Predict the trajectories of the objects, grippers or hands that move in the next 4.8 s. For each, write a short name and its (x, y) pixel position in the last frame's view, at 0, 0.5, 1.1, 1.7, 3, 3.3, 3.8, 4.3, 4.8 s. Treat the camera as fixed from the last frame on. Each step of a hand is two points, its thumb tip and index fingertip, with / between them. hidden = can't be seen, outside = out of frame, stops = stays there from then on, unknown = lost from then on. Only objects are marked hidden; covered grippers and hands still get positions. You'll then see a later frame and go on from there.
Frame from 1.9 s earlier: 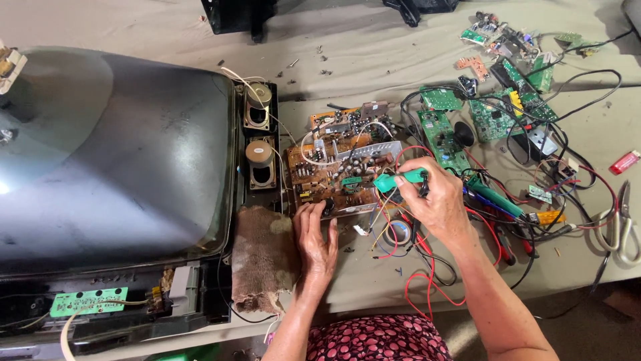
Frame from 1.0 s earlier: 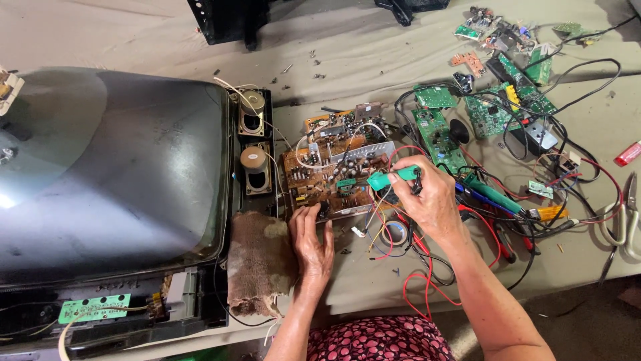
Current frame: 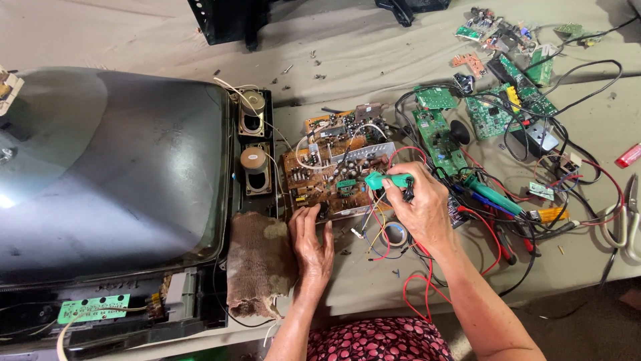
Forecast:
green-handled soldering iron: (379, 180) (378, 179) (380, 178) (381, 178) (380, 186) (378, 186) (378, 187) (378, 187) (378, 203)
right hand: (387, 179)/(390, 173) (387, 177)/(390, 171) (388, 175)/(392, 170) (389, 174)/(394, 169) (392, 178)/(395, 176) (391, 179)/(394, 174) (389, 181)/(393, 177) (388, 181)/(392, 177) (399, 200)/(400, 195)

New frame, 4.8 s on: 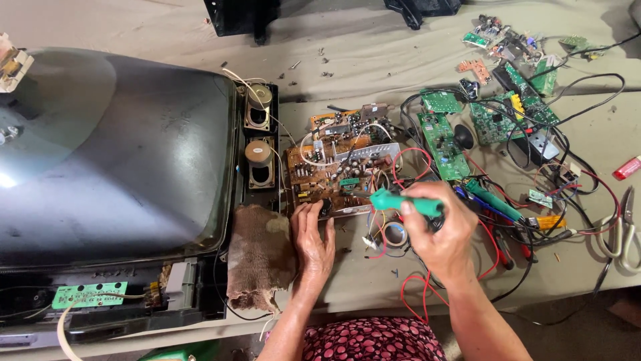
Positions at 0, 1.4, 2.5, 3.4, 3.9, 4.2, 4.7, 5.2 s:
green-handled soldering iron: (387, 201) (343, 219) (328, 214) (314, 201) stops
left hand: (329, 219)/(322, 203) (324, 217)/(320, 202) (333, 272)/(334, 214) (321, 207)/(317, 200) stops
right hand: (408, 199)/(409, 193) (342, 240)/(344, 229) (324, 266)/(329, 233) (346, 272)/(340, 267) (336, 269)/(336, 239) (331, 259)/(335, 226) (331, 249)/(333, 217) (337, 249)/(331, 215)

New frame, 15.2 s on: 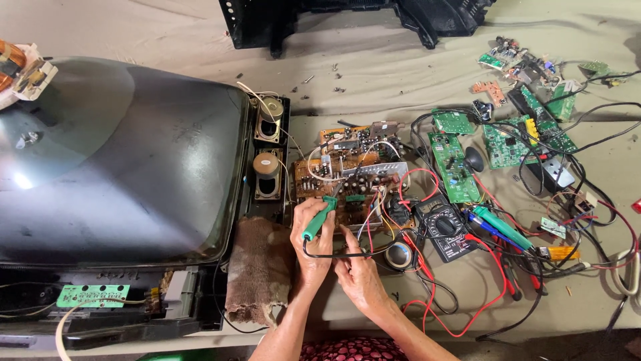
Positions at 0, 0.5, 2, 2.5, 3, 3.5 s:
green-handled soldering iron: (327, 208) (327, 209) (464, 287) (566, 240) (536, 220) (549, 235)
left hand: (329, 212)/(329, 207) (329, 213)/(330, 209) (471, 300)/(488, 299) (411, 318)/(419, 310) (335, 296)/(340, 286) (332, 295)/(337, 286)
right hand: (342, 262)/(341, 228) (344, 264)/(341, 227) (477, 343)/(448, 339) (558, 283)/(555, 289) (557, 253)/(555, 256) (534, 271)/(536, 260)

